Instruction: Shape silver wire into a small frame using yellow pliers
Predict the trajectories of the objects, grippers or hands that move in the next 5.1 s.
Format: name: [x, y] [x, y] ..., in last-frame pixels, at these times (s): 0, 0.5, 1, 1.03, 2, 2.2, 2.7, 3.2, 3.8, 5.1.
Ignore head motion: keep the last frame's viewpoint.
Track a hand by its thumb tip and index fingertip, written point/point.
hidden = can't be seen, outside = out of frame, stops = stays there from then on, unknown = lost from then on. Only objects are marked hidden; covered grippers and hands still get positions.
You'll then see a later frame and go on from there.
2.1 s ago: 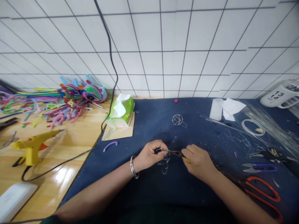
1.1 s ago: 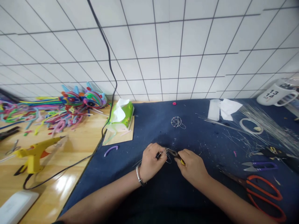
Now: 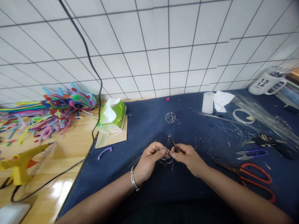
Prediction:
yellow-handled pliers: [177, 148] [177, 148] [176, 146] [175, 146] [176, 146] [175, 144] [177, 147] [177, 149] [179, 153] [181, 153]
silver wire frame with loops: [166, 158] [167, 158] [160, 154] [160, 154] [149, 138] [145, 139] [148, 140] [150, 135] [153, 135] [145, 115]
left hand: [165, 150]/[165, 151] [166, 151]/[168, 151] [158, 146]/[160, 149] [157, 146]/[160, 148] [142, 135]/[143, 124] [137, 130]/[134, 120] [142, 142]/[144, 129] [143, 138]/[145, 138] [142, 137]/[146, 133] [139, 116]/[143, 110]
right hand: [173, 153]/[172, 156] [174, 154]/[172, 154] [175, 149]/[174, 149] [174, 150]/[174, 149] [177, 149]/[175, 149] [177, 149]/[175, 148] [177, 149]/[175, 149] [176, 151]/[174, 152] [178, 154]/[175, 154] [178, 155]/[176, 156]

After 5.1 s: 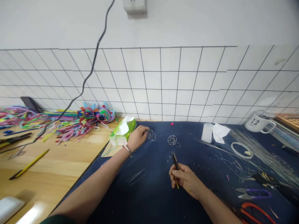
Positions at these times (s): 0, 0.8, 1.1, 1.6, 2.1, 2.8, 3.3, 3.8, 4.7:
yellow-handled pliers: [177, 166] [173, 175] [170, 178] [187, 176] [185, 172] stops
round silver wire frame: [172, 140] [174, 141] [170, 147] [167, 150] stops
short silver wire piece: hidden hidden hidden hidden hidden [155, 173] [153, 173] [154, 175] [159, 165]
left hand: [147, 133]/[151, 128] [174, 139]/[177, 137] [170, 143]/[173, 144] [143, 171]/[145, 160] [139, 174]/[143, 173] [149, 171]/[154, 172] [148, 169]/[150, 171] [147, 173]/[148, 177] [152, 169]/[153, 172]
right hand: [174, 172]/[172, 173] [174, 180]/[172, 179] [171, 183]/[172, 180] [186, 180]/[187, 175] [179, 178]/[179, 178] [162, 173]/[161, 175] [164, 173]/[162, 176] [162, 176]/[161, 177] [165, 167]/[163, 169]

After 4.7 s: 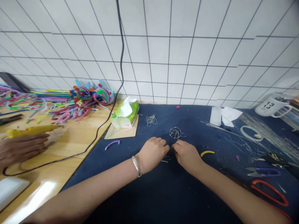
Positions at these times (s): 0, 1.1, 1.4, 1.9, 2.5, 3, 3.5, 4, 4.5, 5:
short silver wire piece: [171, 147] [174, 142] [174, 143] [174, 144] [174, 144] [174, 144] [164, 144] [161, 144] [163, 144] hidden
left hand: [164, 151]/[164, 153] [172, 144]/[172, 146] [174, 145]/[173, 147] [174, 144]/[173, 147] [174, 145]/[173, 146] [175, 146]/[173, 147] [164, 143]/[164, 143] [160, 141]/[160, 142] [160, 156]/[160, 158] [158, 153]/[160, 156]
right hand: [176, 149]/[174, 152] [177, 142]/[176, 144] [178, 143]/[178, 145] [176, 145]/[177, 145] [175, 145]/[178, 146] [175, 145]/[177, 146] [170, 156]/[171, 156] [171, 156]/[172, 159] [173, 157]/[173, 160] [177, 156]/[174, 157]

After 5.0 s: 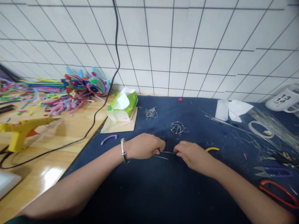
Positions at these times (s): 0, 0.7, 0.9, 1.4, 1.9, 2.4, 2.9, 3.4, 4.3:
short silver wire piece: [169, 152] [174, 148] [174, 145] [175, 141] [175, 141] [175, 141] [162, 137] [159, 137] hidden
left hand: [158, 150]/[160, 153] [164, 149]/[165, 153] [166, 146]/[168, 149] [175, 143]/[174, 144] [176, 143]/[173, 146] [177, 143]/[173, 147] [161, 136]/[160, 135] [157, 137]/[155, 136] [161, 152]/[161, 155]
right hand: [179, 153]/[176, 155] [179, 151]/[179, 156] [180, 148]/[178, 151] [177, 144]/[176, 145] [178, 144]/[177, 144] [177, 143]/[178, 145] [170, 152]/[166, 149] [174, 151]/[172, 155] [174, 153]/[172, 154]

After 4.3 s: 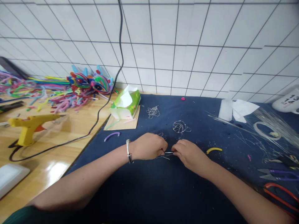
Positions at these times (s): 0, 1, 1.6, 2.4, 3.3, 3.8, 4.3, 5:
short silver wire piece: [169, 152] [176, 140] [176, 140] [163, 139] hidden hidden hidden hidden
short silver wire piece: hidden [166, 156] [166, 157] [165, 157] [172, 148] [175, 144] [177, 141] [178, 141]
left hand: [163, 151]/[163, 153] [175, 142]/[175, 143] [176, 143]/[175, 144] [160, 138]/[160, 140] [163, 147]/[163, 152] [166, 142]/[170, 144] [175, 143]/[176, 144] [178, 143]/[177, 145]
right hand: [176, 152]/[174, 153] [180, 143]/[179, 144] [178, 144]/[180, 145] [172, 154]/[171, 157] [178, 149]/[177, 151] [180, 146]/[178, 148] [180, 143]/[180, 144] [179, 144]/[181, 145]

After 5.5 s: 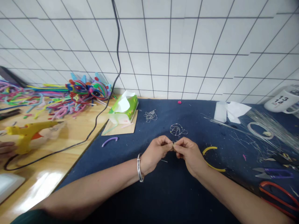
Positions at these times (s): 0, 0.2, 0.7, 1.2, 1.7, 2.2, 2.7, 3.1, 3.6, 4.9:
short silver wire piece: [173, 142] [173, 143] [161, 144] [157, 141] hidden hidden hidden hidden hidden hidden
short silver wire piece: [164, 161] [164, 161] [158, 159] [158, 164] [165, 153] [169, 151] [170, 145] [172, 142] stops
left hand: [174, 144]/[172, 147] [174, 145]/[172, 147] [160, 144]/[162, 144] [153, 141]/[155, 143] [161, 152]/[164, 154] [163, 153]/[161, 157] [163, 144]/[165, 146] [171, 143]/[172, 145] [173, 145]/[171, 147] [173, 145]/[170, 147]
right hand: [175, 145]/[177, 148] [175, 145]/[176, 148] [166, 162]/[168, 161] [168, 163]/[168, 165] [175, 154]/[175, 156] [176, 154]/[175, 158] [175, 150]/[173, 150] [175, 147]/[175, 147] stops

